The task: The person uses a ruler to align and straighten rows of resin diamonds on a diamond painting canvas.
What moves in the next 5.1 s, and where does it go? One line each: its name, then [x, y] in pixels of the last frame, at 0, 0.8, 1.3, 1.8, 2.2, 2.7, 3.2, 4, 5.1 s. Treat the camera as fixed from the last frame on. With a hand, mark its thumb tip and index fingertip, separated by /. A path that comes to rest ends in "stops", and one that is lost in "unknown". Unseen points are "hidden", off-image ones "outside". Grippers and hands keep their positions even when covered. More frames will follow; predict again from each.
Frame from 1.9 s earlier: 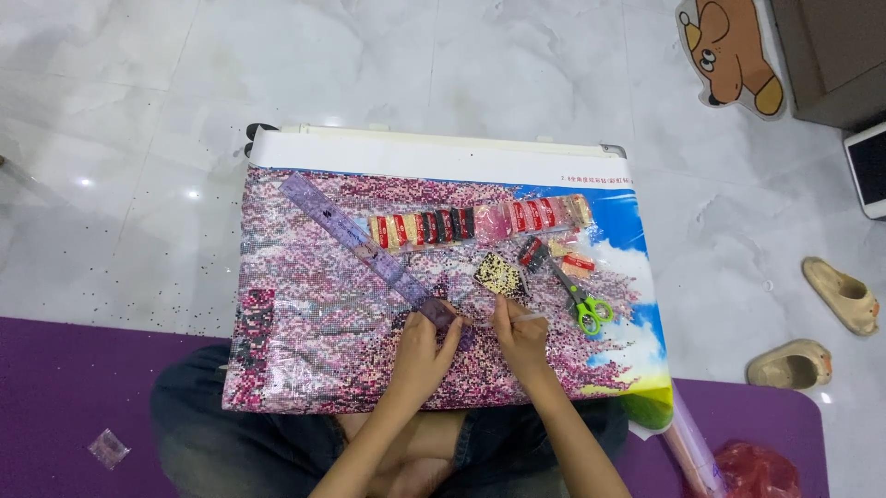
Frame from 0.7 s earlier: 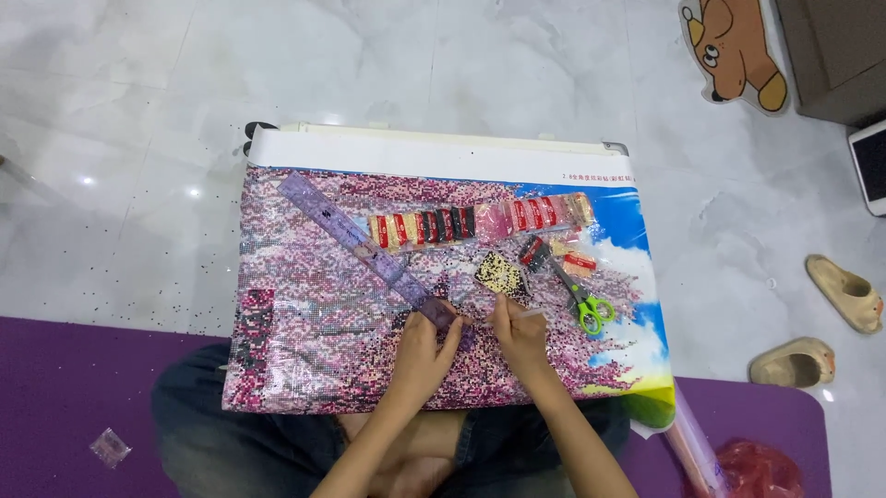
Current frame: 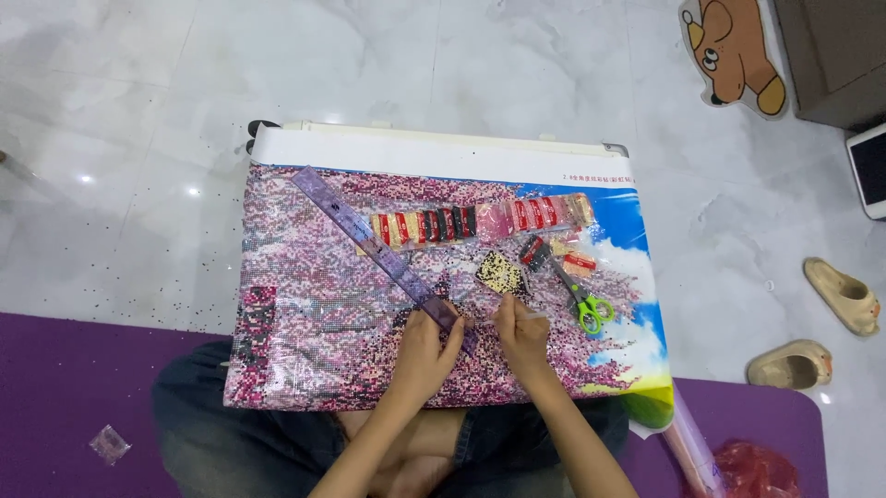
translucent purple ruler: [383, 256] [416, 249] [411, 255] [390, 258] [389, 258] [391, 258] [381, 259] [385, 252] [412, 252]
clear diamond applicator pen: [527, 315] [573, 250] [565, 243] [566, 250] [565, 250] [552, 259] [561, 256] [519, 307] [566, 298]
left hand: [462, 324]/[457, 317] [470, 329]/[463, 327] [467, 330]/[472, 328] [460, 324]/[461, 329] [458, 325]/[460, 330] [458, 326]/[458, 329] [454, 322]/[456, 322] [462, 325]/[458, 319] [467, 328]/[469, 327]
right hand: [505, 296]/[493, 323] [543, 234]/[525, 264] [538, 241]/[523, 269] [540, 240]/[523, 265] [534, 242]/[519, 266] [519, 247]/[514, 271] [538, 245]/[522, 276] [490, 298]/[484, 314] [559, 274]/[531, 297]

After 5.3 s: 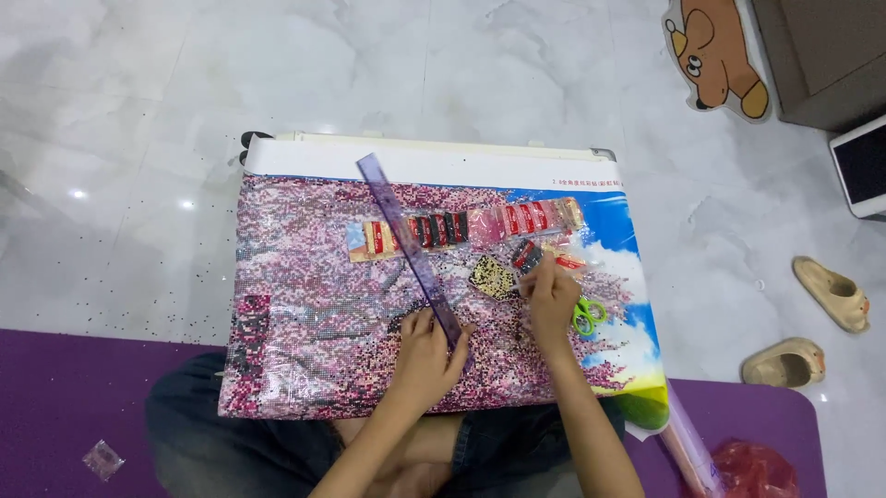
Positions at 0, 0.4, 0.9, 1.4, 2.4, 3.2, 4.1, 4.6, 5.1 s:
translucent purple ruler: [417, 257] [421, 260] [416, 260] [398, 259] [405, 256] [423, 256] [413, 258] stops
clear diamond applicator pen: [565, 271] [552, 258] [556, 261] [517, 306] [505, 314] [553, 251] [560, 263] [520, 306] [510, 308]
right hand: [544, 256]/[523, 287] [523, 249]/[516, 281] [530, 247]/[515, 278] [491, 296]/[484, 325] [483, 303]/[485, 328] [529, 239]/[516, 263] [535, 251]/[518, 284] [495, 297]/[487, 313] [482, 298]/[481, 324]

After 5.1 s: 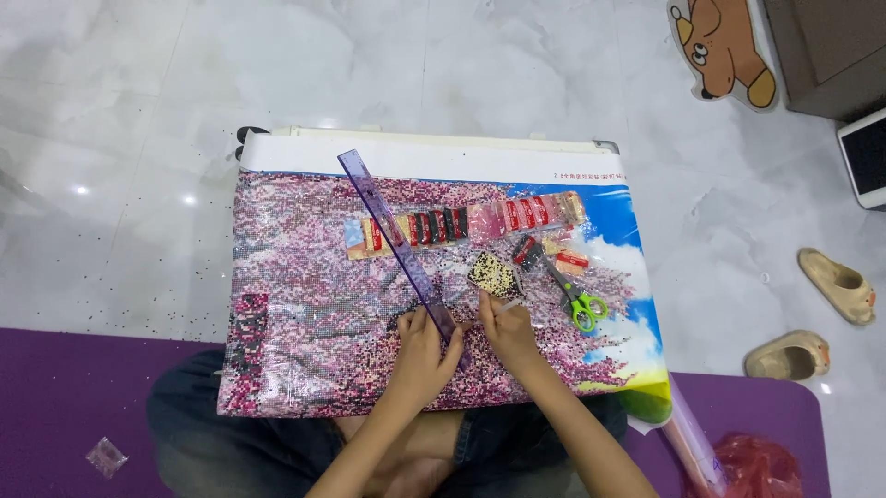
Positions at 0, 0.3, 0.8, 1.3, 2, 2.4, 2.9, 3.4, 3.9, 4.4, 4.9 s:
translucent purple ruler: [406, 255] [406, 256] [417, 254] [434, 251] [431, 250] [390, 251] [373, 256] [375, 253] [377, 252] [415, 251] [432, 254]
clear diamond applicator pen: [508, 304] [514, 304] [555, 309] [565, 258] [533, 262] [550, 276] [514, 305] [491, 326] [496, 318] [559, 286] [545, 264]
left hand: [460, 332]/[454, 330] [461, 333]/[454, 330] [468, 334]/[460, 332] [471, 336]/[463, 330] [467, 338]/[468, 326] [456, 325]/[462, 329] [451, 314]/[448, 304] [449, 314]/[447, 304] [449, 313]/[449, 307] [461, 325]/[464, 328] [465, 336]/[465, 322]
right hand: [480, 295]/[479, 321] [488, 295]/[482, 320] [545, 287]/[513, 308] [534, 238]/[519, 266] [504, 252]/[501, 268] [524, 259]/[508, 283] [484, 291]/[485, 323] [469, 305]/[477, 327] [470, 301]/[472, 320] [537, 260]/[524, 281] [516, 251]/[505, 269]

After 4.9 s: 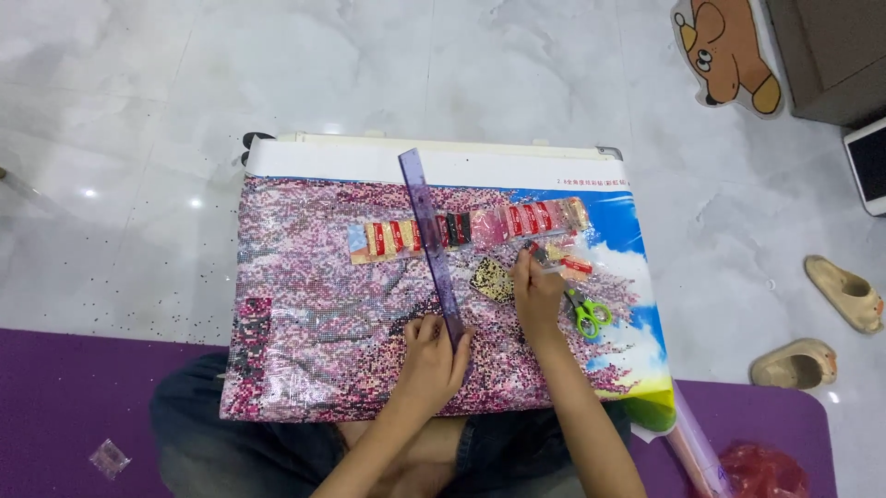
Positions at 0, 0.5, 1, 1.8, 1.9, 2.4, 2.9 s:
translucent purple ruler: [436, 259] [423, 256] [366, 258] [368, 269] [367, 268] [367, 265] [438, 250]
clear diamond applicator pen: [548, 270] [540, 270] [547, 284] [508, 309] [497, 320] [507, 316] [589, 264]
left hand: [468, 342]/[468, 328] [463, 338]/[468, 328] [446, 322]/[450, 314] [454, 317]/[452, 307] [453, 317]/[452, 308] [450, 318]/[454, 316] [463, 339]/[472, 328]
right hand: [520, 256]/[508, 275] [510, 259]/[503, 273] [518, 273]/[499, 303] [484, 300]/[478, 331] [477, 303]/[482, 330] [480, 301]/[480, 326] [562, 249]/[537, 277]

